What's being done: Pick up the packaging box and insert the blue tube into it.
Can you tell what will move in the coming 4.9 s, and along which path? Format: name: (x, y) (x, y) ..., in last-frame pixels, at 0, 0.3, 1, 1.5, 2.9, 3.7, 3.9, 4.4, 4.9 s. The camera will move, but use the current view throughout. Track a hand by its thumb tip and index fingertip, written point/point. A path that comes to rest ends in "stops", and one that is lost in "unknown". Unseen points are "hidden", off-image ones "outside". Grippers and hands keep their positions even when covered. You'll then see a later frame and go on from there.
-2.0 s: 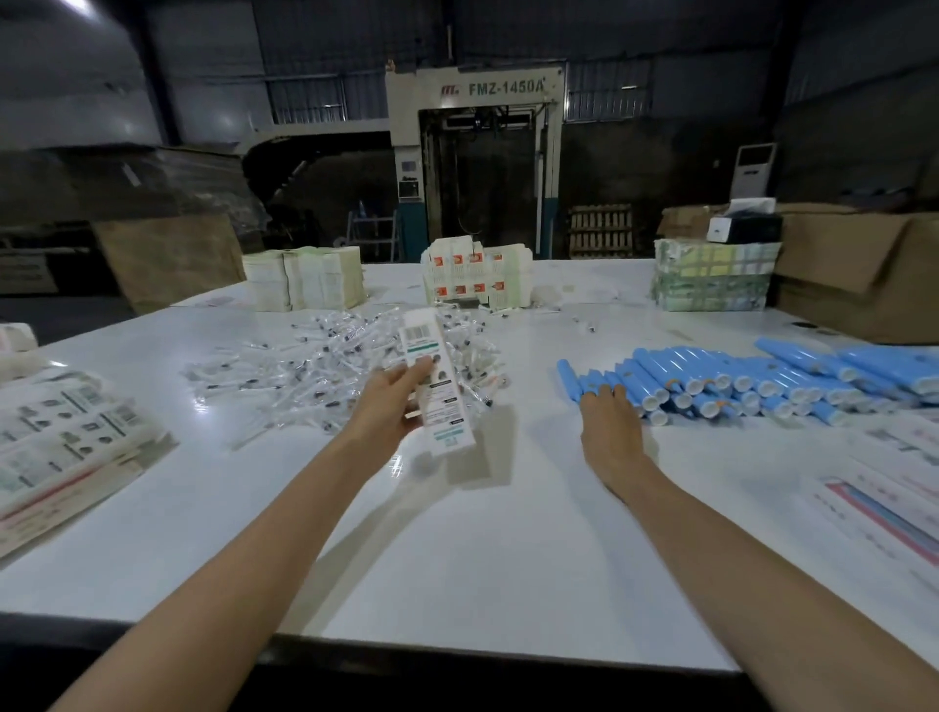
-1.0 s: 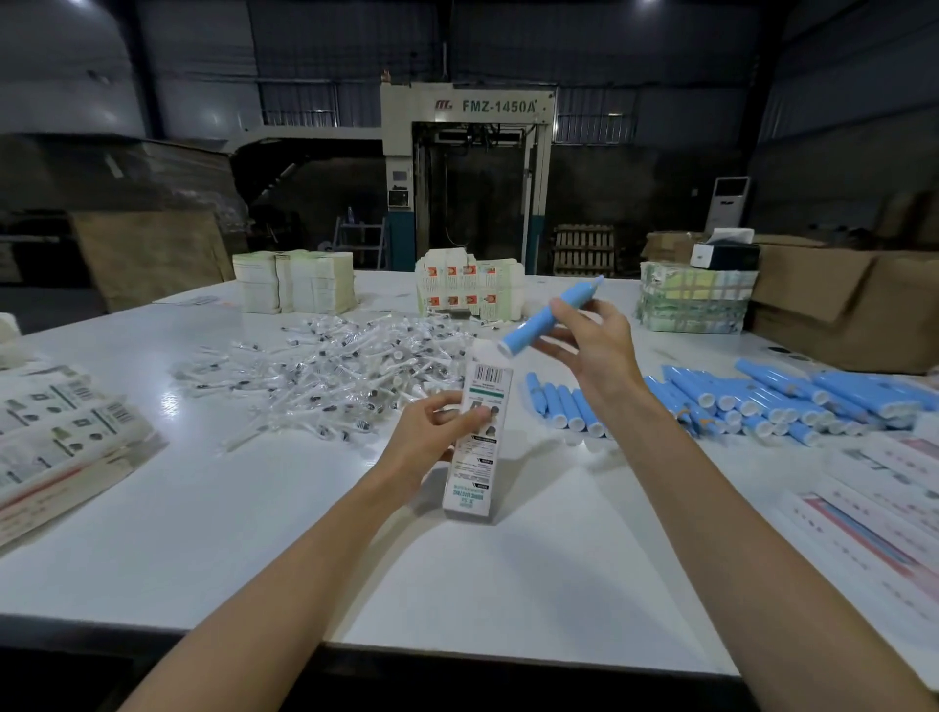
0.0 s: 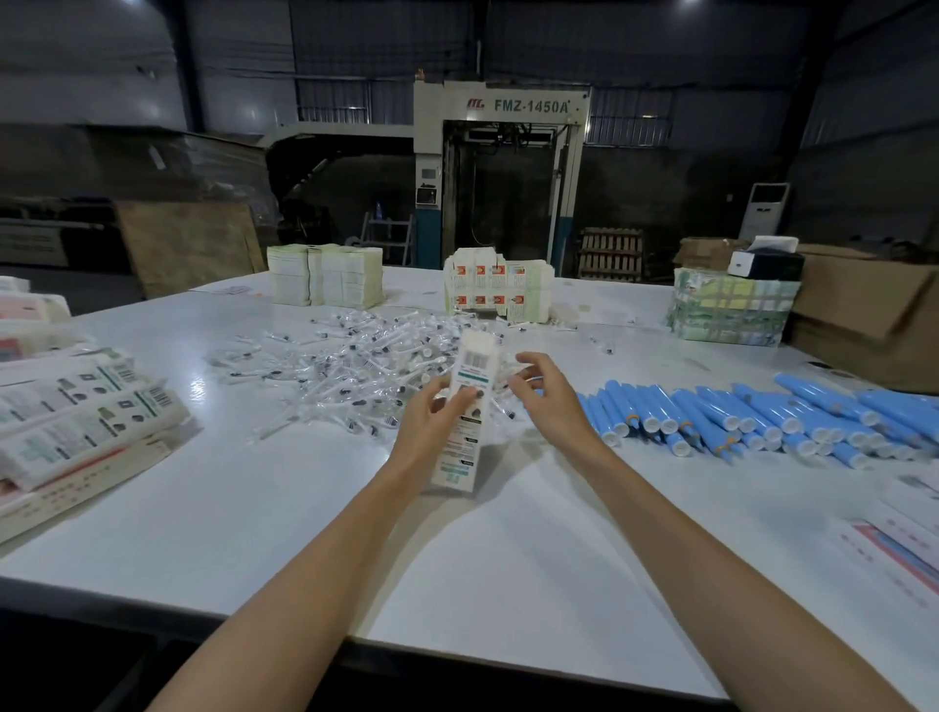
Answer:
white printed packaging box: (467, 414) (411, 406) (458, 409) (503, 440) (511, 439) (519, 471) stops
clear wrapped applicator: hidden hidden (517, 402) (568, 308) hidden hidden hidden hidden hidden
left hand: (472, 386)/(469, 380) (407, 376)/(406, 375) (457, 386)/(455, 380) (511, 411)/(504, 399) (519, 411)/(493, 350) (538, 437)/(523, 385) (535, 439)/(521, 388) (541, 442)/(521, 384) (534, 443)/(518, 392)
right hand: (514, 374)/(514, 360) (496, 415)/(493, 394) (531, 418)/(528, 393) (556, 321)/(577, 292) (521, 395)/(525, 362) (551, 385)/(550, 382) (551, 386)/(549, 388) (549, 376)/(545, 384) (539, 392)/(537, 395)

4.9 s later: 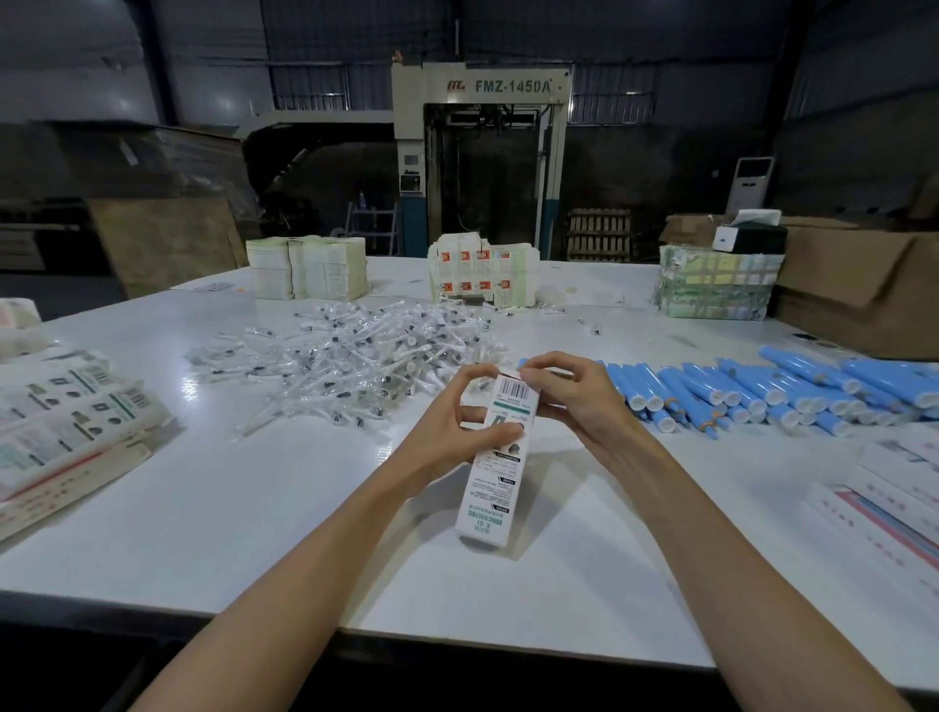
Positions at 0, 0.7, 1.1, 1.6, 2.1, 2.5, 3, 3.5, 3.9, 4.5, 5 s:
white printed packaging box: (499, 458) (499, 454) (498, 450) (502, 456) (495, 422) (529, 430) (874, 327) outside outside outside hidden
left hand: (518, 426)/(500, 376) (515, 418)/(503, 361) (510, 416)/(495, 364) (514, 420)/(498, 376) (495, 393)/(462, 363) (507, 404)/(493, 383) (506, 445)/(525, 429) (507, 443)/(529, 437) (511, 445)/(523, 445) (504, 434)/(504, 434) (345, 401)/(346, 383)
right hand: (521, 375)/(519, 378) (520, 376)/(507, 374) (510, 380)/(508, 365) (514, 386)/(511, 380) (512, 387)/(480, 411) (528, 391)/(505, 410) (870, 321)/(889, 341) outside outside (517, 356)/(534, 392) (497, 399)/(495, 428)

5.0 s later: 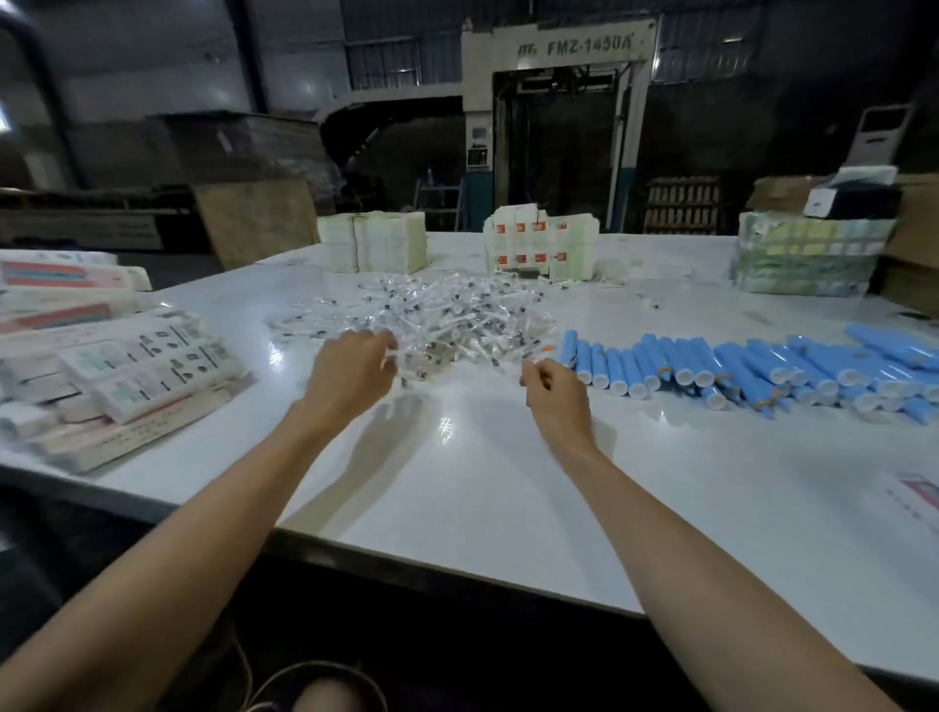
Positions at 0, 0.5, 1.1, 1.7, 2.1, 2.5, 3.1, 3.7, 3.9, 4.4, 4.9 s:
white printed packaging box: (169, 379) (192, 374) (357, 357) (464, 343) (455, 347) (456, 353) (474, 372) (446, 358) (434, 355) (442, 350) (456, 362)
blue tube with white cap: (584, 360) (584, 360) (584, 360) (578, 354) (573, 376) (584, 402) (579, 265) hidden hidden hidden hidden
clear wrapped applicator: hidden hidden hidden hidden hidden hidden hidden hidden hidden (560, 350) (544, 252)
left hand: (386, 360)/(388, 345) (201, 391)/(159, 360) (366, 370)/(354, 358) (479, 354)/(484, 356) (485, 353)/(483, 354) (493, 365)/(492, 346) (513, 387)/(517, 355) (491, 364)/(489, 339) (483, 362)/(475, 341) (491, 369)/(488, 340) (506, 377)/(505, 345)
right hand: (529, 365)/(526, 394) (520, 371)/(515, 393) (519, 374)/(514, 397) (578, 385)/(578, 361) (590, 404)/(574, 399) (600, 410)/(599, 405) (589, 243)/(601, 248) (545, 305)/(531, 298) (559, 365)/(532, 339) (569, 350)/(555, 343) (557, 224)/(559, 218)

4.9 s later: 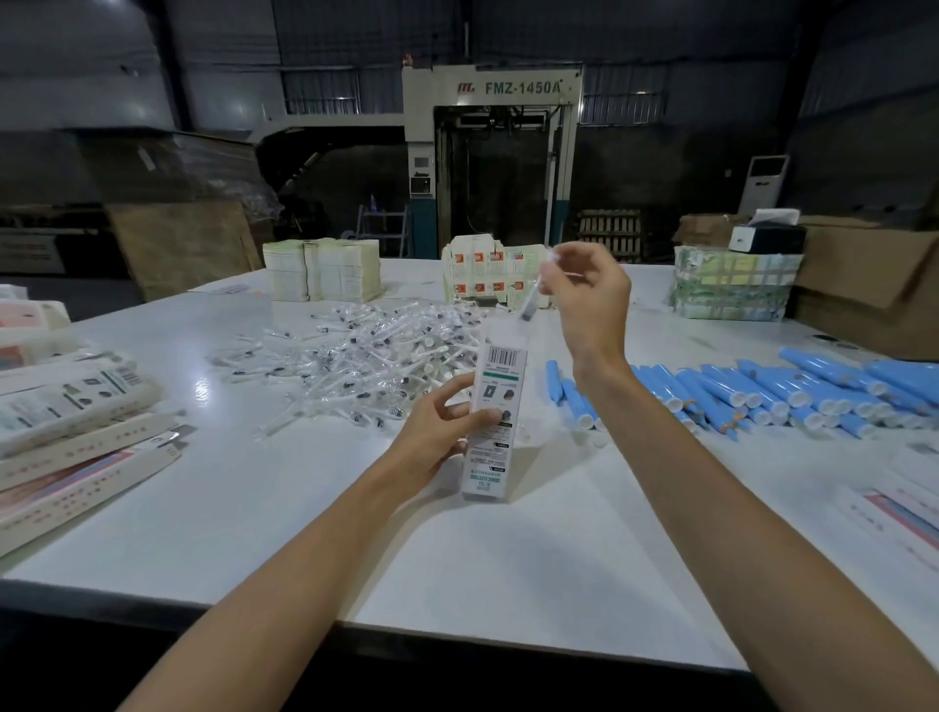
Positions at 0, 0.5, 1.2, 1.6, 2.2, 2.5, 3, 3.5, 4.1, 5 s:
white printed packaging box: (494, 417) (495, 418) (508, 416) (505, 423) (511, 447) (512, 459) (512, 459) (512, 466) (505, 452) (505, 457)
left hand: (500, 416)/(494, 381) (503, 415)/(497, 381) (511, 404)/(473, 334) (501, 387)/(481, 330) (511, 402)/(506, 364) (518, 411)/(502, 366) (520, 409)/(505, 372) (529, 425)/(503, 367) (513, 407)/(496, 362) (512, 408)/(497, 376)
right hand: (549, 262)/(552, 256) (501, 329)/(501, 331) (522, 365)/(525, 337) (518, 371)/(511, 349) (543, 356)/(538, 358) (538, 366)/(529, 363) (536, 356)/(522, 366) (530, 381)/(526, 379) (527, 373)/(518, 369) (514, 382)/(513, 374)

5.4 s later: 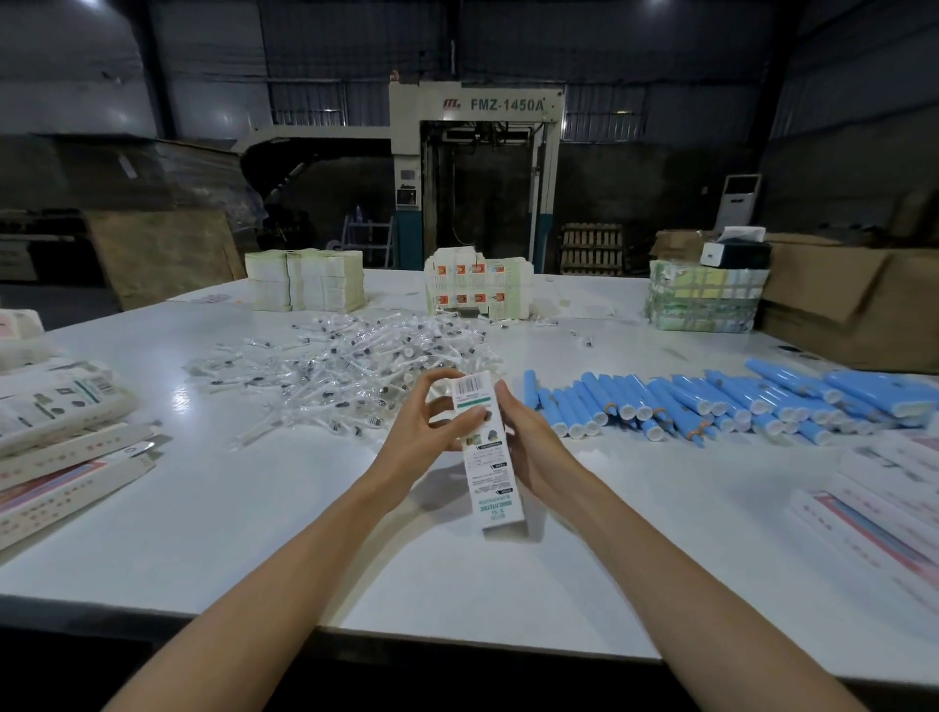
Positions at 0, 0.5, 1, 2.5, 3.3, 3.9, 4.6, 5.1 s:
white printed packaging box: (487, 451) (526, 458) (780, 325) outside hidden hidden hidden hidden
white printed packaging box: (73, 493) hidden hidden hidden (145, 473) (168, 470) (455, 400) (456, 420)
blue tube with white cap: hidden hidden hidden hidden (560, 412) (560, 412) (550, 408) (568, 446)
left hand: (485, 410)/(463, 380) (505, 424)/(479, 384) (489, 438)/(490, 405) (478, 457)/(486, 451) (109, 470)/(64, 447) (155, 468)/(156, 466) (440, 381)/(447, 380) (452, 397)/(453, 396)
right hand: (493, 383)/(465, 397) (522, 391)/(489, 407) (758, 317)/(765, 327) (572, 381)/(573, 388) (497, 427)/(506, 444) (507, 422)/(513, 441) (546, 440)/(540, 445) (598, 470)/(583, 445)

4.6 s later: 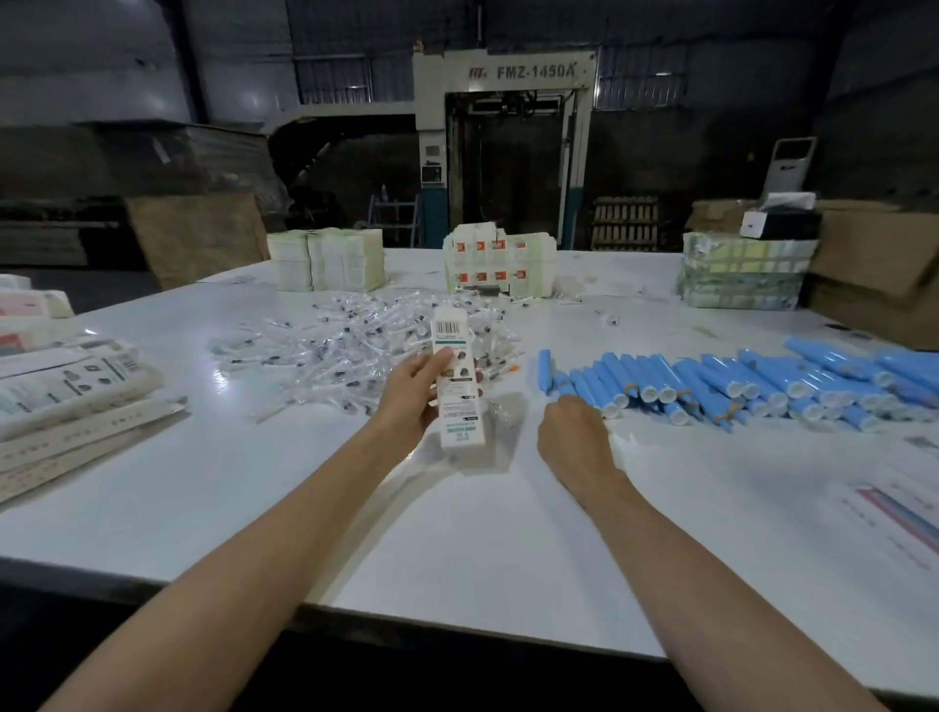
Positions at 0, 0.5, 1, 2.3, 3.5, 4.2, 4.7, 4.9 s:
white printed packaging box: (456, 380) (463, 397) (478, 409) (474, 416) (468, 404) (481, 415) stops
blue tube with white cap: (565, 389) (581, 429) (593, 430) hidden hidden hidden hidden hidden
clear wrapped applicator: hidden hidden hidden hidden (553, 364) (499, 300) hidden hidden
left hand: (448, 360)/(456, 359) (460, 377)/(462, 376) (479, 384)/(483, 376) (483, 384)/(489, 376) (469, 380)/(469, 371) (489, 386)/(490, 368) (487, 380)/(486, 363) (490, 379)/(490, 361)
right hand: (560, 423)/(554, 427) (614, 455)/(598, 429) (580, 404)/(585, 401) (519, 347)/(511, 344) (558, 355)/(554, 359) (495, 316)/(497, 298) (514, 333)/(516, 312) (496, 371)/(508, 338)

